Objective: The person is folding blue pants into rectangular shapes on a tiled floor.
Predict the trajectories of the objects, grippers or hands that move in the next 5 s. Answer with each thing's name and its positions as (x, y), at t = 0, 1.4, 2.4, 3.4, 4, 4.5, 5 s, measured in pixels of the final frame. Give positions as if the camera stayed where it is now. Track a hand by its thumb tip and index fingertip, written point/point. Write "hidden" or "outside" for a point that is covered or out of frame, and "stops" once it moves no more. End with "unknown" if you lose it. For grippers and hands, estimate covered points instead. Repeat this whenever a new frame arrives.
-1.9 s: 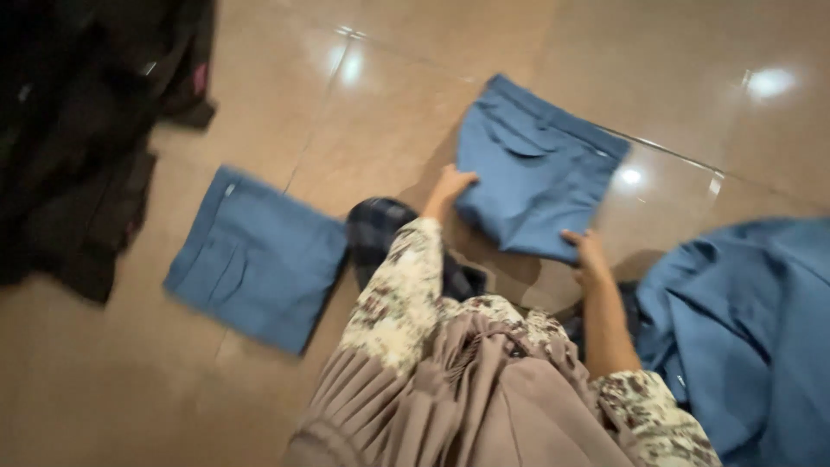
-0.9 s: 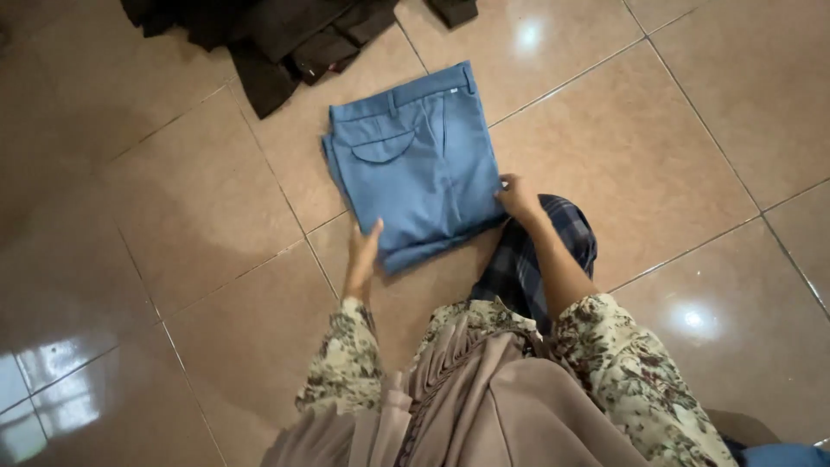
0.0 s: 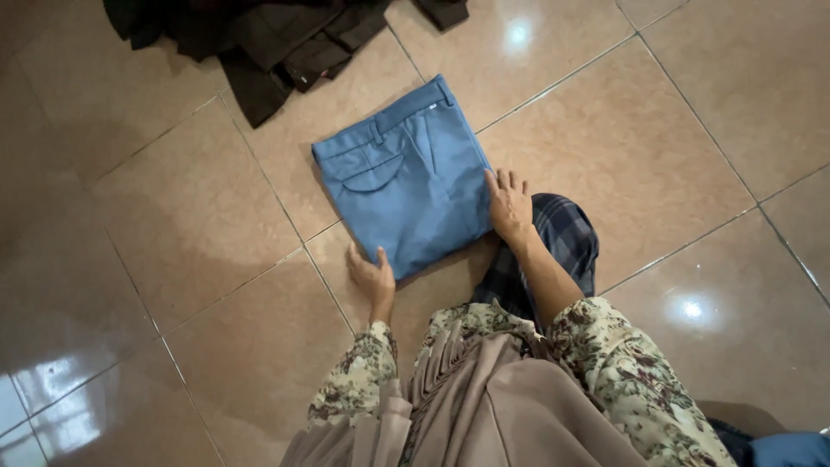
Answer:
blue pants: (407, 179) (408, 200) stops
blue pants: outside outside outside outside outside (711, 437) (681, 441)
left hand: (380, 248)/(350, 243) (769, 386)/(792, 362) outside outside outside outside (669, 228)/(644, 228)
right hand: (499, 194)/(486, 170) (791, 442)/(823, 444) outside outside outside outside (767, 313)/(758, 306)

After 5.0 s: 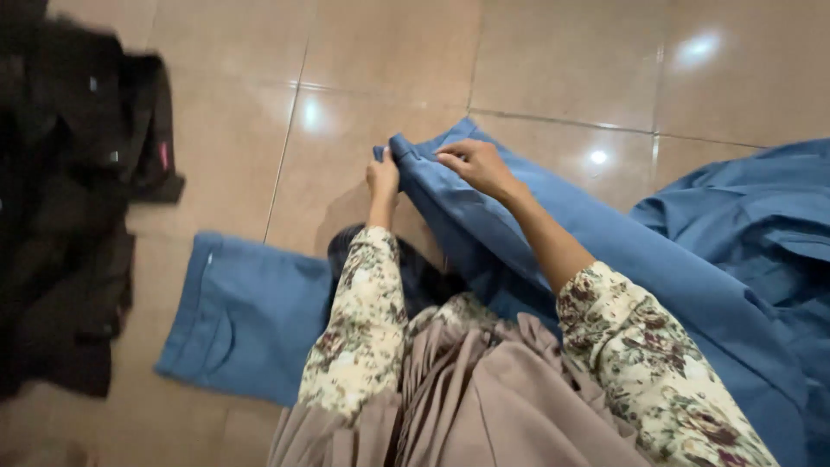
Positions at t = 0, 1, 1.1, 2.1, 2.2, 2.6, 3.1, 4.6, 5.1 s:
blue pants: (597, 240) (555, 251) (556, 245) (498, 211) (474, 207) (455, 219) (442, 214) (394, 215) (380, 212)
left hand: (387, 150)/(385, 163) (404, 184)/(384, 197) (399, 190)/(376, 190) (275, 154)/(258, 161) (230, 176)/(218, 197) (323, 257)/(290, 224) (330, 227)/(348, 206) (462, 223)/(459, 214) (363, 198)/(358, 203)
right hand: (441, 155)/(439, 153) (418, 226)/(409, 206) (423, 234)/(410, 207) (453, 250)/(458, 246) (444, 249)/(447, 246) (419, 245)/(422, 246) (465, 276)/(449, 245) (490, 201)/(498, 173) (479, 284)/(479, 270)

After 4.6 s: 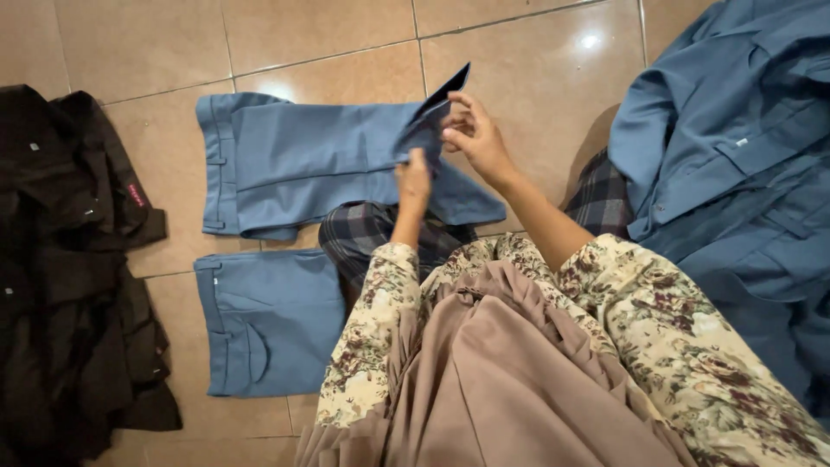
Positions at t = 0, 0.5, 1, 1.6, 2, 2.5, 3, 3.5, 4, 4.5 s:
blue pants: (350, 158) (338, 157) (382, 155) (382, 157) (373, 153) (373, 147) (375, 139) (354, 163) (356, 196) (375, 196)
left hand: (429, 157)/(427, 147) (312, 145)/(312, 149) (480, 163)/(469, 136) (396, 200)/(396, 197) (387, 196)/(390, 198) (394, 196)/(394, 192) (397, 186)/(400, 193) (404, 198)/(388, 179) (450, 204)/(436, 186) (494, 209)/(493, 204)
right hand: (444, 131)/(451, 95) (457, 220)/(457, 206) (538, 143)/(539, 139) (533, 165)/(544, 148) (531, 176)/(539, 172) (540, 178)/(548, 177) (543, 177)/(562, 167) (523, 203)/(544, 190) (567, 254)/(573, 228) (518, 224)/(528, 187)

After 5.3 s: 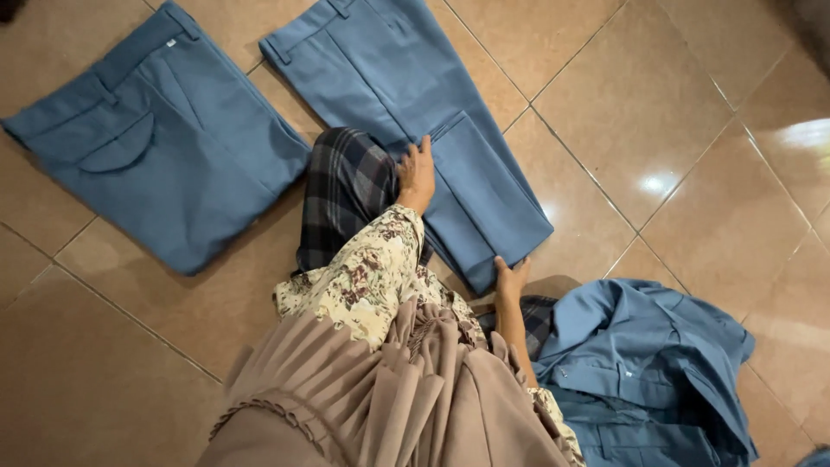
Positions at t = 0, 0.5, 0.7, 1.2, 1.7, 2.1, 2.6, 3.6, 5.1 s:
blue pants: (421, 130) (470, 142) (523, 182) (511, 184) (503, 187) (519, 193) (508, 205) (532, 207) (193, 114)
left hand: (419, 161)/(425, 138) (455, 175)/(462, 157) (490, 228)/(510, 199) (470, 273)/(494, 265) (465, 279)/(461, 284) (450, 162)/(449, 144) (457, 201)/(445, 188) (523, 189)/(516, 160) (116, 189)/(96, 191)
right hand: (498, 254)/(531, 253) (558, 265)/(577, 257) (617, 298)/(636, 293) (576, 198)/(594, 186) (468, 241)/(492, 216) (448, 267)/(481, 234) (469, 277)/(504, 245) (531, 269)/(540, 266) (283, 130)/(286, 110)

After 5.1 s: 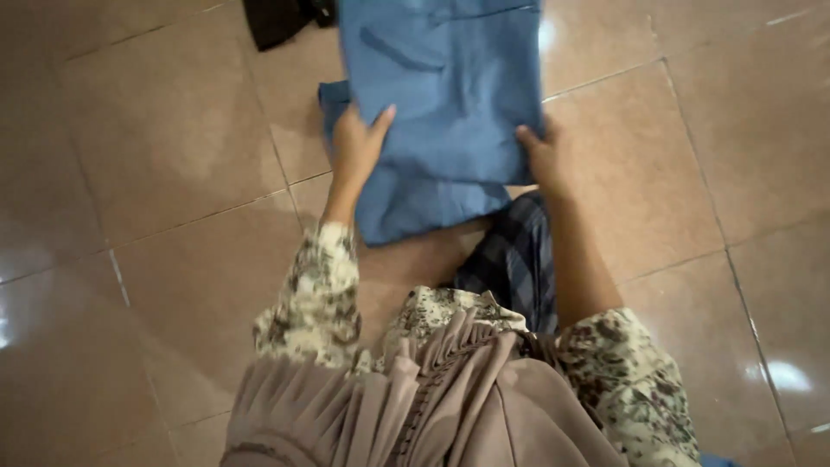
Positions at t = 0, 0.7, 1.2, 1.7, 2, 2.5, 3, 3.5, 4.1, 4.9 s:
blue pants: (444, 84) (393, 140) (415, 117) stops
left hand: (397, 110)/(374, 106) (362, 209)/(337, 204) (477, 112)/(459, 76) (612, 175)/(624, 138) (659, 278)/(681, 251) (683, 463)/(719, 462) outside outside/(757, 436) (737, 447)/(736, 412) outside
right hand: (520, 126)/(529, 111) (474, 182)/(476, 158) (526, 143)/(545, 116) (638, 218)/(670, 207) (680, 308)/(715, 309) outside outside outside outside outside

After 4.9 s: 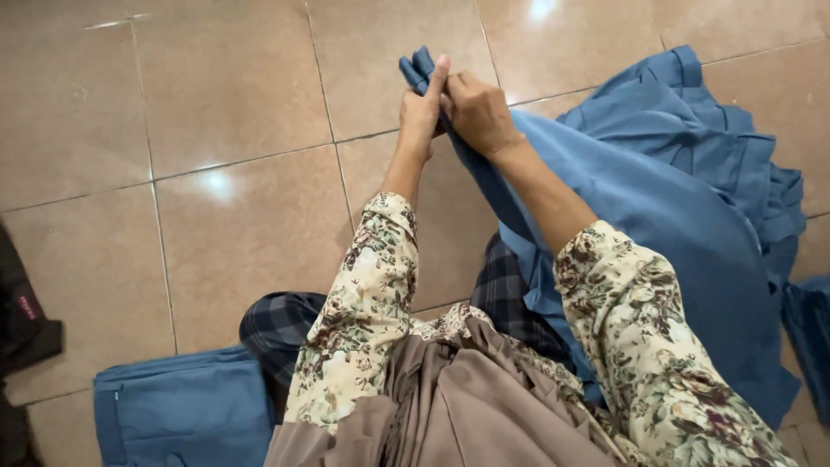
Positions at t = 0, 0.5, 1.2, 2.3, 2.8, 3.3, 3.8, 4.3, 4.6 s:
blue pants: (622, 214) (592, 211) (451, 209) (363, 228) (292, 243) (281, 239) (298, 213) (274, 231) (271, 239)
left hand: (443, 63)/(446, 95) (411, 90)/(410, 104) (230, 211)/(222, 229) (316, 238)/(284, 228) (123, 291)/(138, 283) (193, 287)/(202, 278) (315, 247)/(316, 242) (271, 279)/(274, 274) (292, 285)/(291, 276)
right hand: (445, 95)/(447, 87) (508, 201)/(505, 193) (416, 247)/(419, 238) (344, 250)/(348, 248) (378, 292)/(347, 276) (418, 236)/(426, 213) (424, 200)/(435, 185) (414, 244)/(400, 212) (427, 262)/(417, 244)

